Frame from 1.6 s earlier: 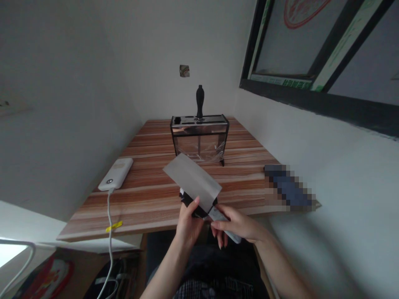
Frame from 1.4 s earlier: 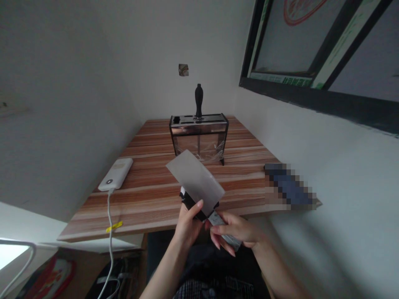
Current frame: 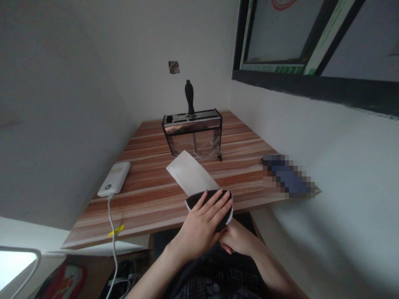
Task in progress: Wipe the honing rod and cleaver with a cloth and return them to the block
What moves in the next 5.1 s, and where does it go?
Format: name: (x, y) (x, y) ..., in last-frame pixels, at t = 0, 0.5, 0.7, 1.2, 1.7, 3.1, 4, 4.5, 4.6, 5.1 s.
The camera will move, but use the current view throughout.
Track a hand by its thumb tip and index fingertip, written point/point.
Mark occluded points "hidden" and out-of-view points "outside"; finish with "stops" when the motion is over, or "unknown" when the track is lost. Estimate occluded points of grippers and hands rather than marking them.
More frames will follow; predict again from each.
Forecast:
black cloth with white edge: (210, 205) (209, 201) (209, 203) (204, 203) (191, 182) (208, 201) (199, 191) (184, 172) (181, 169) (181, 168)
left hand: (224, 226)/(236, 201) (225, 219)/(235, 195) (222, 222)/(234, 199) (215, 220)/(227, 198) (207, 195)/(212, 171) (221, 216)/(232, 195) (213, 205)/(222, 183) (199, 180)/(203, 161) (196, 174)/(199, 156) (197, 173)/(199, 154)
right hand: (216, 237)/(213, 230) (211, 234)/(215, 235) (209, 234)/(212, 232) (204, 234)/(209, 231) (203, 235)/(205, 230) (209, 237)/(211, 232) (203, 234)/(203, 227) (204, 235)/(206, 232) stops

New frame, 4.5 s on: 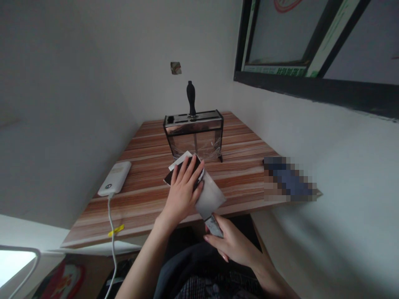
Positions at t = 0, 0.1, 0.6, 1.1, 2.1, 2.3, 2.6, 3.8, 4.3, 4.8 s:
black cloth with white edge: (185, 173) (181, 170) (182, 169) (207, 198) (199, 188) (191, 177) (183, 166) (216, 204) (214, 202) (194, 177)
left hand: (200, 181)/(204, 162) (197, 175)/(200, 157) (198, 174)/(200, 155) (222, 212)/(232, 191) (213, 200)/(221, 179) (206, 186)/(211, 166) (198, 171)/(200, 153) (232, 222)/(242, 201) (231, 220)/(241, 198) (209, 186)/(216, 167)
right hand: (204, 237)/(206, 233) (204, 237)/(207, 233) (204, 237)/(208, 234) (208, 235)/(212, 234) (206, 235)/(206, 228) (206, 235)/(209, 231) (205, 234)/(209, 232) (216, 238)/(222, 242) (215, 236)/(215, 237) (206, 234)/(208, 231)

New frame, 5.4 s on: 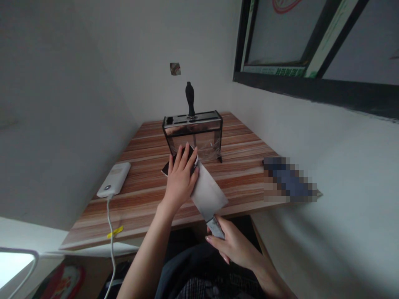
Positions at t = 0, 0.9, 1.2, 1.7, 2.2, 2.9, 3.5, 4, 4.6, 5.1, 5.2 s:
black cloth with white edge: (181, 164) (210, 200) (211, 203) (203, 191) (187, 169) (196, 178) (217, 207) (215, 206) (191, 175) (185, 169) (190, 174)
left hand: (195, 167)/(197, 149) (225, 214)/(236, 193) (224, 221)/(237, 200) (218, 203)/(228, 182) (203, 173)/(206, 156) (211, 185)/(216, 166) (232, 226)/(244, 205) (230, 224)/(243, 203) (206, 184)/(212, 166) (200, 173)/(203, 155) unknown
right hand: (206, 238)/(208, 235) (210, 239)/(213, 239) (214, 241)/(217, 247) (205, 236)/(205, 231) (206, 237)/(209, 233) (207, 235)/(210, 232) (213, 238)/(222, 246) (212, 236)/(209, 236) (207, 237)/(210, 233) stops

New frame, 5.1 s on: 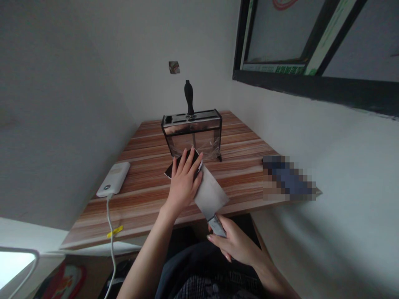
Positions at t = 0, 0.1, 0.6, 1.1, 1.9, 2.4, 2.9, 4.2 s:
black cloth with white edge: (184, 168) (189, 173) (211, 195) (215, 205) (188, 172) (182, 168) (202, 186) (193, 177)

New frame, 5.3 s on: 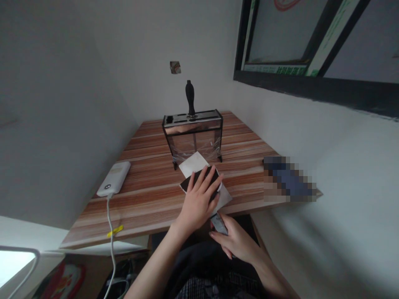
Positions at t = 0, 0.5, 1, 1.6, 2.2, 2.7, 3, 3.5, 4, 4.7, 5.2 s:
black cloth with white edge: (201, 183) (213, 204) (210, 197) (185, 171) (184, 170) (201, 183) (210, 194) (217, 202) (195, 176) (186, 170) (208, 189)
left hand: (216, 193)/(223, 175) (227, 221)/(240, 201) (224, 212)/(236, 193) (200, 176)/(205, 160) (199, 175)/(201, 158) (215, 194)/(223, 176) (225, 209)/(235, 190) (232, 222)/(244, 202) (209, 186)/(217, 168) (200, 174)/(203, 157) (223, 202)/(231, 183)
right hand: (208, 233)/(211, 229) (210, 237)/(218, 244) (208, 233)/(212, 233) (208, 237)/(210, 233) (207, 238)/(209, 233) (209, 233)/(212, 229) (209, 232)/(212, 230) (212, 234)/(213, 233) (208, 234)/(211, 232) (206, 237)/(210, 233) (209, 233)/(213, 228)

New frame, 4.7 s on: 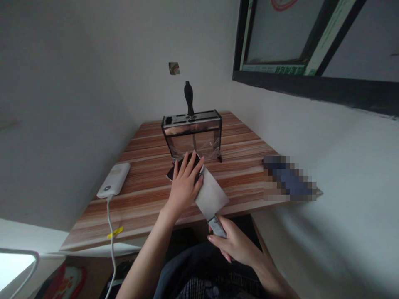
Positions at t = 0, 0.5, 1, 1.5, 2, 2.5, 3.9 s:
steel cleaver with grey handle: (205, 187) (207, 183) (207, 182) (206, 186) (204, 188) (207, 186) (233, 177)
black cloth with white edge: (185, 170) (207, 190) (216, 204) (197, 180) (181, 168) (201, 183) (190, 175)
left hand: (199, 175)/(203, 158) (222, 203)/(231, 183) (231, 221)/(242, 201) (212, 190)/(219, 171) (194, 170)/(195, 153) (216, 194)/(223, 175) (186, 180)/(191, 170)
right hand: (206, 237)/(210, 234) (209, 233)/(213, 229) (216, 237)/(222, 244) (209, 235)/(210, 231) (208, 239)/(209, 234) (209, 233)/(212, 229) (225, 211)/(224, 214)

